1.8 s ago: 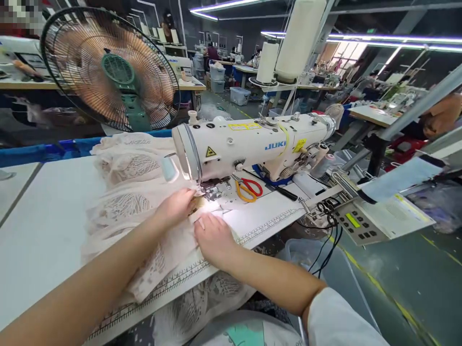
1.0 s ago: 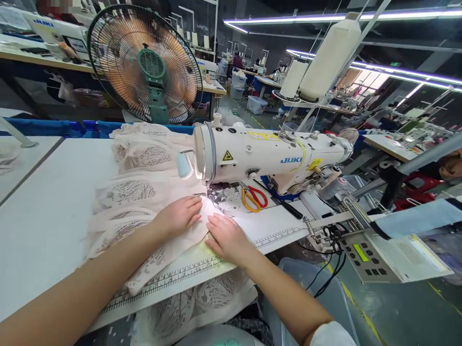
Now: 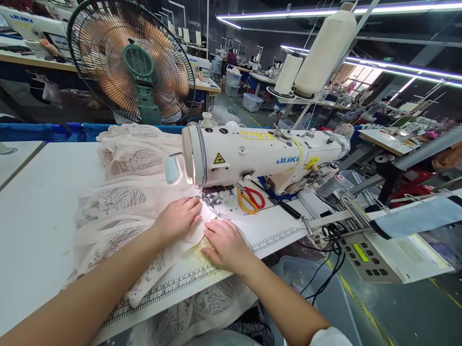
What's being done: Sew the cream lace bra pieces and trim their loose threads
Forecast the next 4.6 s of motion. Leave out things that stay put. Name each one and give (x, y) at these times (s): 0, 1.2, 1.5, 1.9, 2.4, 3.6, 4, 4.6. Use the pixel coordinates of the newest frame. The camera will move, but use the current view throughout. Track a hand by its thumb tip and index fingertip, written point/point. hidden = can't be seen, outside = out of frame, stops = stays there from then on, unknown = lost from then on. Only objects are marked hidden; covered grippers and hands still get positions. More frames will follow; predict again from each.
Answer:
cream lace bra: (136, 235) (134, 234) (136, 231) (133, 223) (123, 226) (126, 216) (126, 194) (128, 174)
cream lace bra: (193, 309) (193, 309) (193, 309) (193, 309) (193, 309) (193, 309) (191, 319) (196, 322)
left hand: (200, 214)/(202, 209) (200, 215)/(202, 210) (199, 211)/(202, 206) (199, 204)/(198, 204) (192, 219)/(205, 217) (145, 256)/(145, 256) (132, 234)/(135, 217) outside/(141, 325)
right hand: (201, 251)/(202, 234) (201, 249)/(202, 232) (200, 248)/(203, 227) (199, 247)/(203, 226) (200, 247)/(203, 227) (209, 337)/(203, 327) (226, 287)/(228, 291) (230, 283)/(228, 283)

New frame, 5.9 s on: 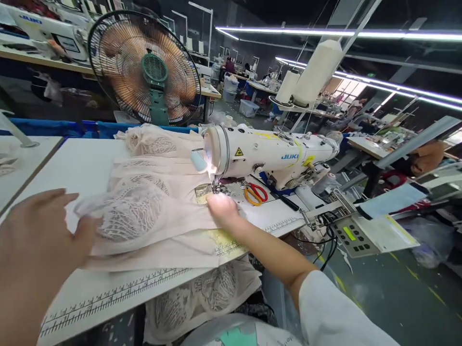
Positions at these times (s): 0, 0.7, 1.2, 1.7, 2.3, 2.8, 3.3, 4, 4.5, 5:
cream lace bra: (148, 223) (151, 219) (154, 214) (159, 209) (165, 204) (164, 202) (163, 201) (181, 210) (165, 217) (156, 221)
left hand: (95, 211)/(94, 198) (215, 210)/(213, 201) (215, 205)/(213, 197) (212, 204)/(214, 204) (211, 213)/(215, 209) (210, 204)/(212, 204) (208, 195)/(209, 196) unknown
right hand: (211, 205)/(207, 207) (222, 223)/(220, 220) (226, 226)/(222, 222) (217, 223)/(214, 217) (222, 222)/(218, 219) (223, 220)/(219, 220) (223, 218)/(219, 219) (225, 243)/(221, 247) (225, 210)/(220, 212) (198, 232)/(198, 215)

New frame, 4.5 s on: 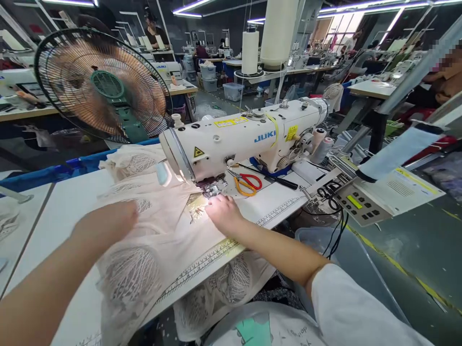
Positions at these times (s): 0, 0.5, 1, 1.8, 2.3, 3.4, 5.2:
cream lace bra: (144, 242) (147, 244) (140, 247) (142, 244) (140, 241) (141, 233) (133, 216)
cream lace bra: (215, 291) (215, 291) (215, 291) (215, 291) (215, 291) (215, 291) (210, 302)
left hand: (149, 210)/(143, 220) (192, 187)/(187, 186) (200, 213)/(203, 205) (203, 208)/(204, 204) (204, 209)/(204, 206) (201, 204)/(201, 200) (151, 243)/(148, 228)
right hand: (214, 213)/(211, 216) (192, 241)/(190, 225) (201, 233)/(198, 221) (211, 230)/(209, 218) (210, 229)/(209, 221) (209, 229)/(206, 215) (244, 286)/(240, 278)

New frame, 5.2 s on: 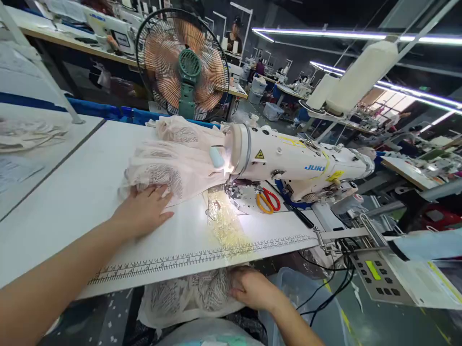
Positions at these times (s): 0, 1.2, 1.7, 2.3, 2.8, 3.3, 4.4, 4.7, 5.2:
cream lace bra: (162, 178) (165, 175) (167, 157) stops
cream lace bra: (191, 295) (195, 300) (269, 305) (170, 228) (162, 217) (161, 216) (163, 208) (161, 211) (162, 205)
left hand: (168, 210)/(169, 195) (164, 206)/(168, 194) outside/(251, 285) (129, 209)/(136, 193) (226, 209)/(227, 204) (228, 208)/(226, 197) (220, 210)/(226, 207) (215, 207)/(222, 208) (211, 197)/(220, 200)
right hand: (230, 296)/(227, 286) (233, 299)/(240, 310) unknown

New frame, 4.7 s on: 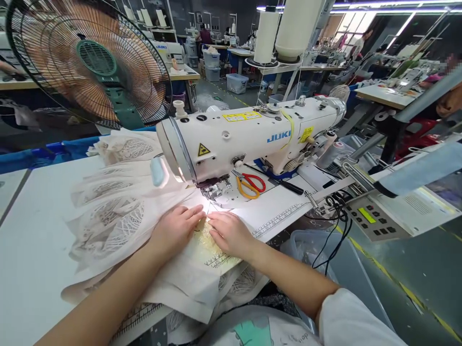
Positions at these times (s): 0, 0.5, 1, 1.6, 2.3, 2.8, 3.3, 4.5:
left hand: (192, 222)/(204, 216) (185, 212)/(199, 208) (182, 209)/(196, 204) (124, 256)/(151, 232) (108, 240)/(102, 250) (194, 201)/(194, 200) (197, 214)/(199, 211) (201, 214)/(203, 207)
right hand: (210, 232)/(205, 226) (215, 223)/(209, 222) (211, 233)/(203, 232) (205, 288)/(194, 287) (210, 220)/(207, 222) (190, 247)/(185, 233) (191, 234)/(188, 221) (211, 239)/(205, 228)

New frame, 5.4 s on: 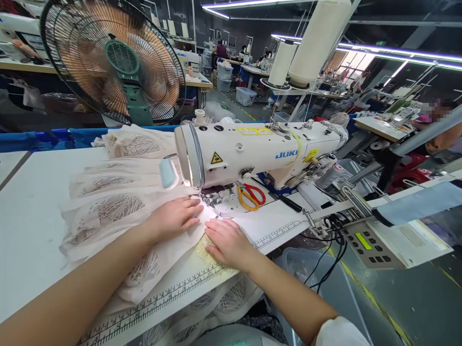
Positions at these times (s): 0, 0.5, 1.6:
cream lace bra: (130, 238) (133, 218) (130, 214)
left hand: (198, 218)/(202, 209) (197, 208)/(200, 203) (197, 228)/(209, 215)
right hand: (205, 248)/(202, 234) (199, 241)/(202, 220) (209, 233)/(208, 225)

